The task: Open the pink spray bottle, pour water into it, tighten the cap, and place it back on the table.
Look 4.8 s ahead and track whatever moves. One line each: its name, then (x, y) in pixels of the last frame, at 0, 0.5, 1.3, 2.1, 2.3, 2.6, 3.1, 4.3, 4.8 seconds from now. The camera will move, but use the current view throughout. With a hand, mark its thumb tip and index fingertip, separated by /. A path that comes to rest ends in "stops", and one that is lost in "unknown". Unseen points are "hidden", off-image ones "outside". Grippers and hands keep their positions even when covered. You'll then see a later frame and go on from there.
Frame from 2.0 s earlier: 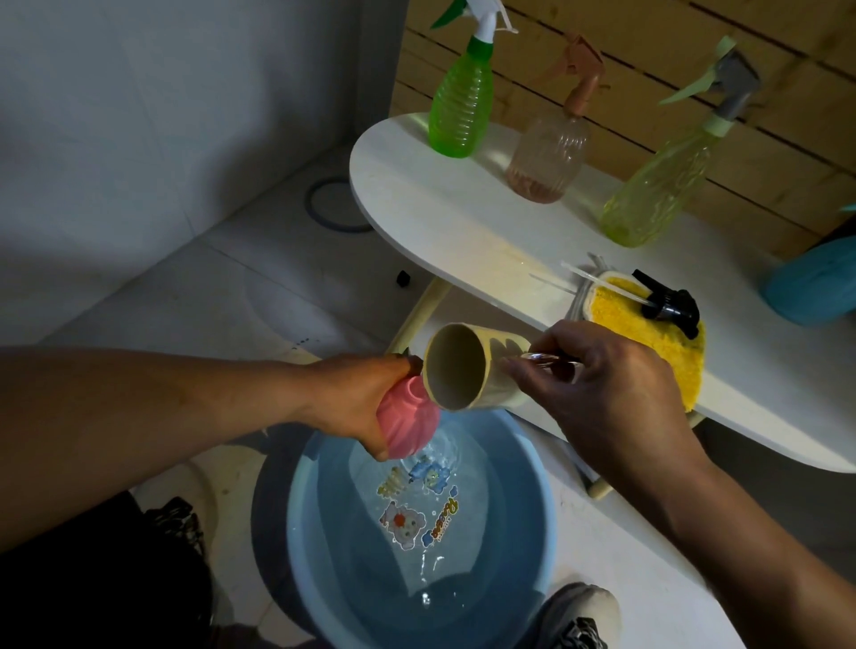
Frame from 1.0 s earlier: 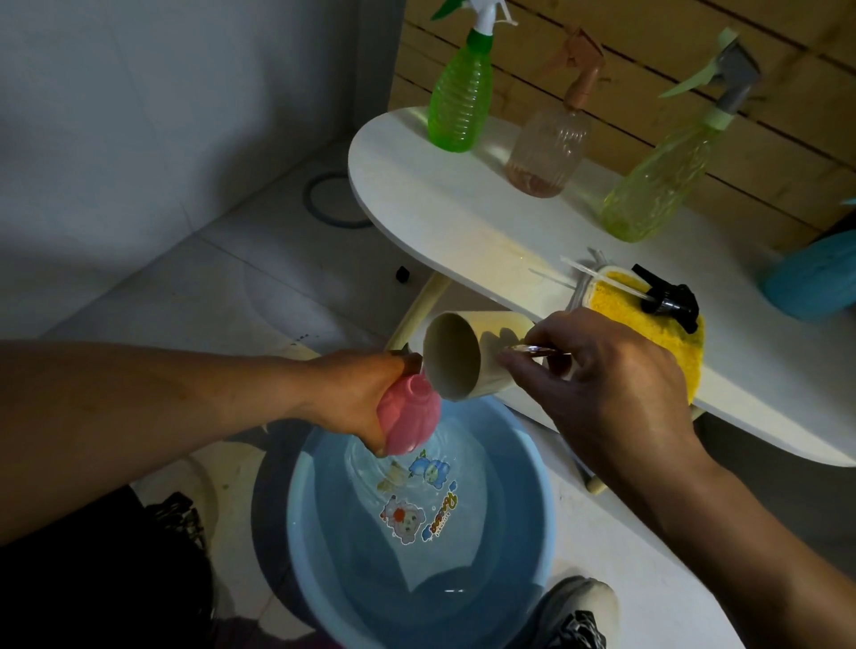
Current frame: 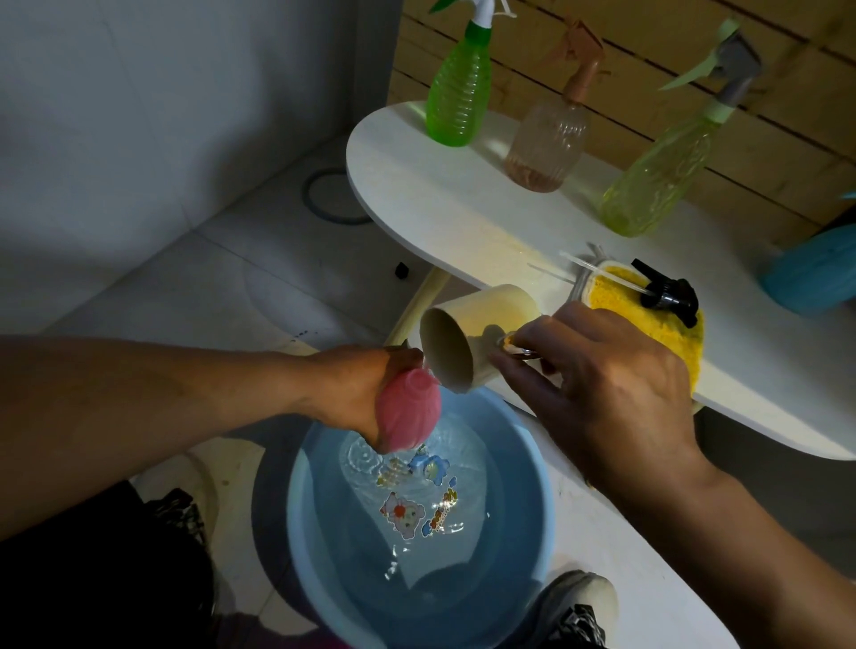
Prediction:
pink spray bottle body: (408, 409) (409, 410) (403, 422) (384, 425) (382, 426) (381, 422) (377, 425) (395, 422) (397, 422)
cream mug with ring handle: (479, 337) (475, 332) (472, 349) (458, 464) (450, 467) (452, 455) (469, 384) (462, 370) (464, 366)
left hand: (396, 454)/(431, 375) (395, 441)/(419, 364) (388, 461)/(432, 381) (365, 463)/(410, 395) (361, 465)/(408, 399) (359, 459)/(406, 396) (356, 463)/(405, 391) (373, 462)/(415, 388) (375, 466)/(417, 388)
right hand: (506, 348)/(522, 351) (503, 354)/(523, 354) (507, 345)/(525, 360) (465, 455)/(472, 455) (456, 459)/(463, 458) (466, 442)/(479, 461) (505, 373)/(524, 396) (499, 354)/(520, 369) (494, 350)/(518, 362)

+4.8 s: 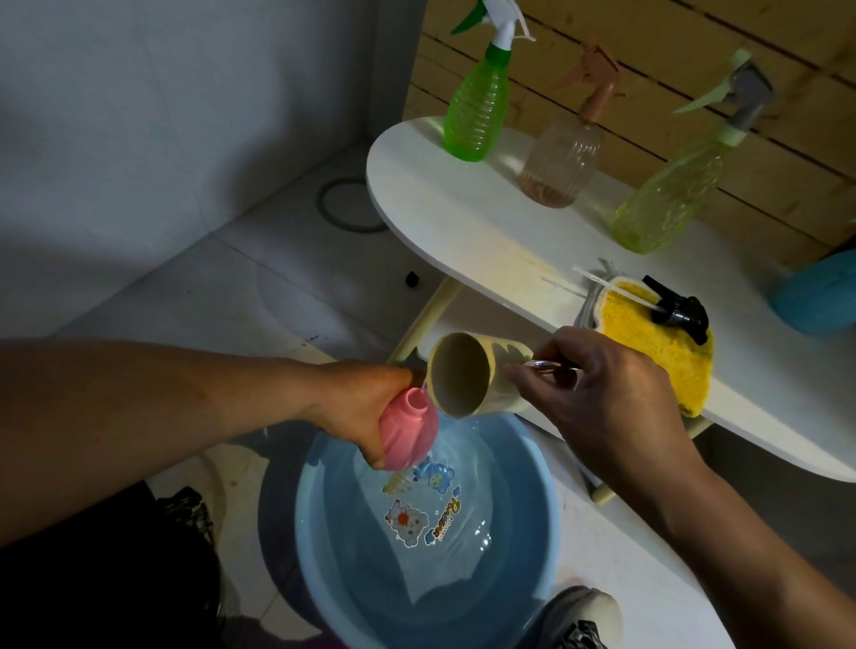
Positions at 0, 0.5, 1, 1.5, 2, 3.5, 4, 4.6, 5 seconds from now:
cream mug with ring handle: (479, 375) (478, 373) (479, 372) (479, 368) (479, 364) (461, 345) (476, 421) (457, 476) (467, 465)
left hand: (386, 471)/(428, 396) (390, 466)/(432, 394) (392, 467)/(434, 393) (392, 467)/(433, 399) (391, 471)/(437, 402) (393, 456)/(410, 424) (382, 472)/(429, 401) stops
right hand: (510, 360)/(532, 373) (509, 361)/(527, 370) (509, 365)/(527, 372) (508, 365)/(528, 371) (505, 369)/(522, 373) (499, 382)/(512, 390) (497, 402)/(519, 423) (457, 481)/(461, 477) (480, 449)/(501, 468)

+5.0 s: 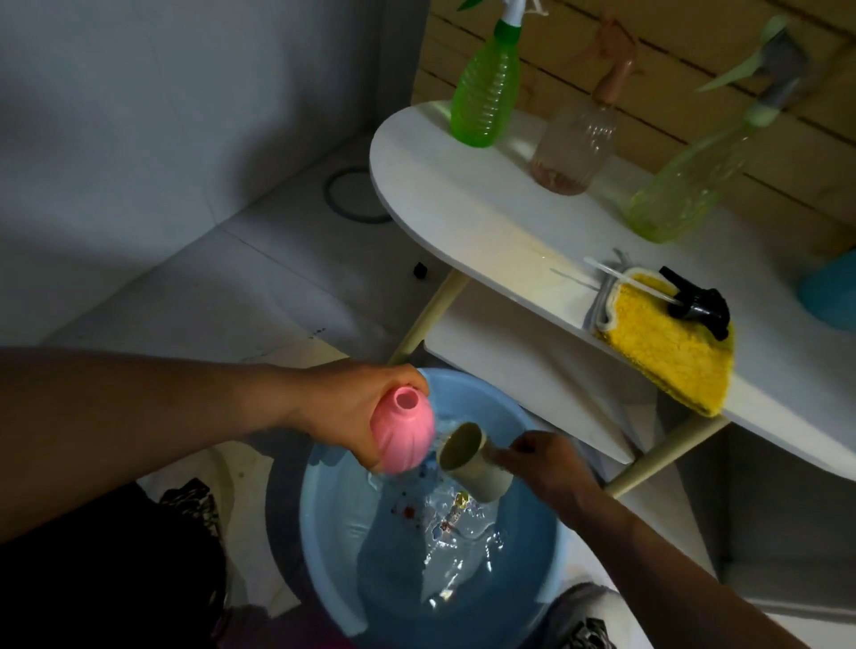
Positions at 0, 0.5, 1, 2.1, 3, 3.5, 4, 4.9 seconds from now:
pink spray bottle body: (403, 431) (410, 430) (419, 425) (421, 428) (422, 429) (426, 427) (425, 425) (430, 408)
cream mug with ring handle: (475, 462) (507, 401) (490, 384) (498, 382) (500, 383) (527, 394) (545, 368) (472, 180)
left hand: (384, 466)/(430, 394) (389, 468)/(433, 396) (402, 472)/(443, 388) (404, 467)/(444, 385) (406, 471)/(448, 389) (408, 468)/(450, 390) (408, 469)/(452, 391) (411, 450)/(456, 368)
right hand: (489, 445)/(511, 465) (547, 385)/(571, 410) (537, 364)/(561, 386) (530, 364)/(553, 379) (530, 372)/(550, 383) (550, 366)/(578, 387) (570, 422)/(568, 432) (546, 179)/(540, 207)

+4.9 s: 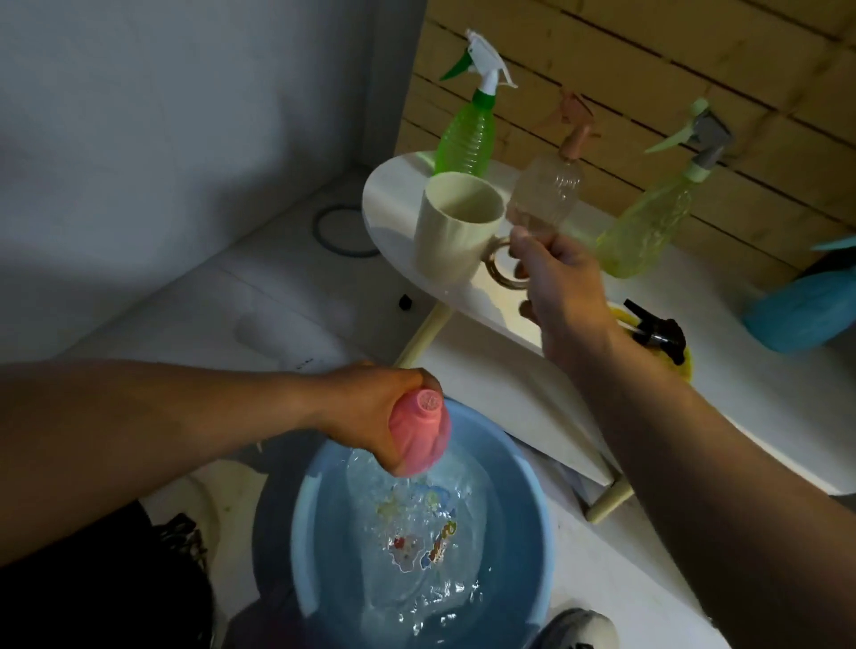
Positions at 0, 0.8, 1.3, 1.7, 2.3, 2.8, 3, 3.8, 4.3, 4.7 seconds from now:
pink spray bottle body: (420, 432) (417, 419) (419, 412) (446, 404) (441, 398) (448, 394) (458, 401) (568, 277) (581, 280) (581, 280)
black spray head with tube: (659, 333) (659, 333) (659, 333) (654, 331) (616, 193) (505, 293) (475, 345) (627, 172) (627, 186) (650, 181)
cream mug with ring handle: (457, 229) (408, 199) stops
left hand: (403, 473)/(444, 394) (399, 456)/(435, 385) (405, 455)/(442, 382) (432, 449)/(467, 374) (433, 443)/(463, 363) (445, 442)/(473, 356) (452, 446)/(480, 376) (573, 319)/(584, 224) (594, 312)/(602, 227) (653, 184)/(647, 159)
right hand: (520, 228)/(516, 252) (454, 201)/(453, 223) (638, 256)/(654, 279) (636, 307)/(667, 353) (580, 236)/(625, 212) (486, 336)/(521, 289) (469, 375)/(484, 331) (603, 227)/(630, 184) (598, 230)/(630, 199) (600, 219)/(633, 193)

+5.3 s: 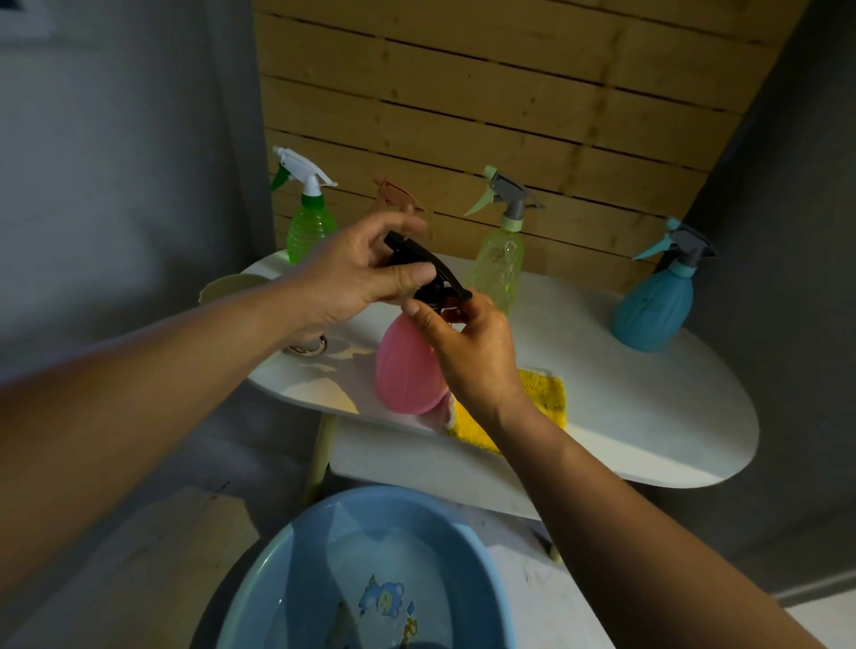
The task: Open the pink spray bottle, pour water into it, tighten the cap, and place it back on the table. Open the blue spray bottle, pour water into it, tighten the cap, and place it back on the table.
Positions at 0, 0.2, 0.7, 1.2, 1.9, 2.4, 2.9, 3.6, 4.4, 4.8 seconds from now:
pink spray bottle body: (412, 363) (412, 363) (419, 359) (417, 356) (414, 359) (422, 343) (558, 302) (579, 296) (584, 299) (591, 302)
black spray head with tube: (427, 270) (416, 271) (416, 269) (414, 268) (414, 270) (426, 255) (593, 222) (606, 233) stops
left hand: (429, 282)/(420, 234) (431, 347)/(372, 243) (454, 385)/(414, 297) (449, 387)/(421, 306) (430, 387)/(426, 316) (449, 375)/(421, 304) (584, 323)/(547, 271) (573, 282)/(583, 293) unknown
right hand: (410, 296)/(424, 294) (419, 295)/(426, 305) (411, 299)/(430, 304) (412, 299)/(431, 294) (406, 291)/(430, 301) (420, 276)/(434, 302) (572, 245)/(585, 252) (597, 249)/(605, 250) (603, 252)/(612, 252) (665, 265)/(679, 282)

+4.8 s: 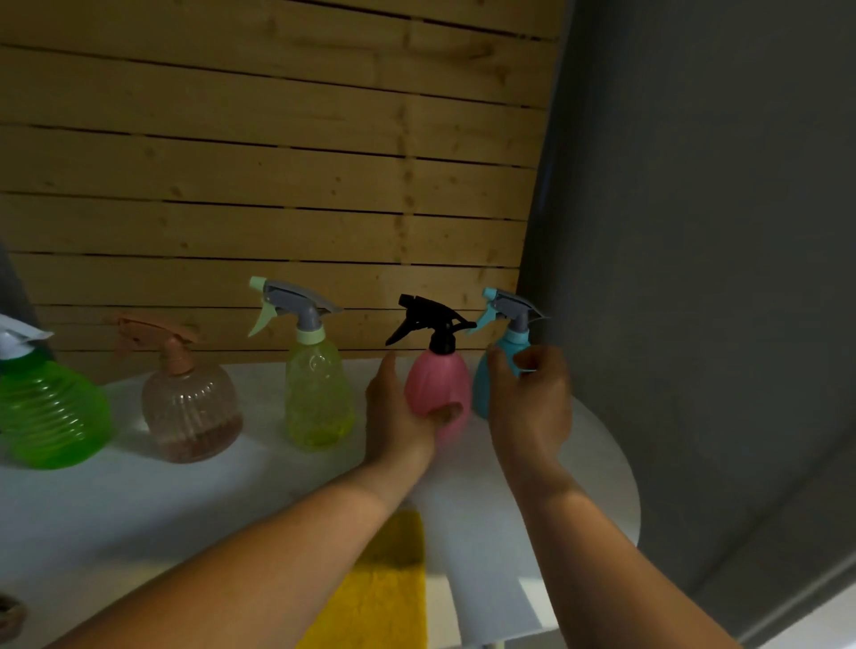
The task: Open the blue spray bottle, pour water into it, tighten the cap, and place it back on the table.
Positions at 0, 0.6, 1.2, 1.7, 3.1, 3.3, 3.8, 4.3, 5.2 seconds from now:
blue spray bottle body: (498, 379) (507, 387) (468, 444) (280, 592) outside outside outside outside outside
blue and grey spray head: (510, 309) (516, 314) (469, 338) (256, 470) outside outside outside (305, 526) (283, 581)
left hand: (458, 403)/(392, 350) (465, 383)/(397, 333) (471, 457)/(422, 364) outside/(300, 508) outside outside outside outside outside
right hand: (494, 343)/(513, 356) (502, 335)/(517, 335) (459, 365)/(484, 364) (230, 514)/(285, 490) outside outside outside (283, 541)/(309, 529) outside/(25, 541)

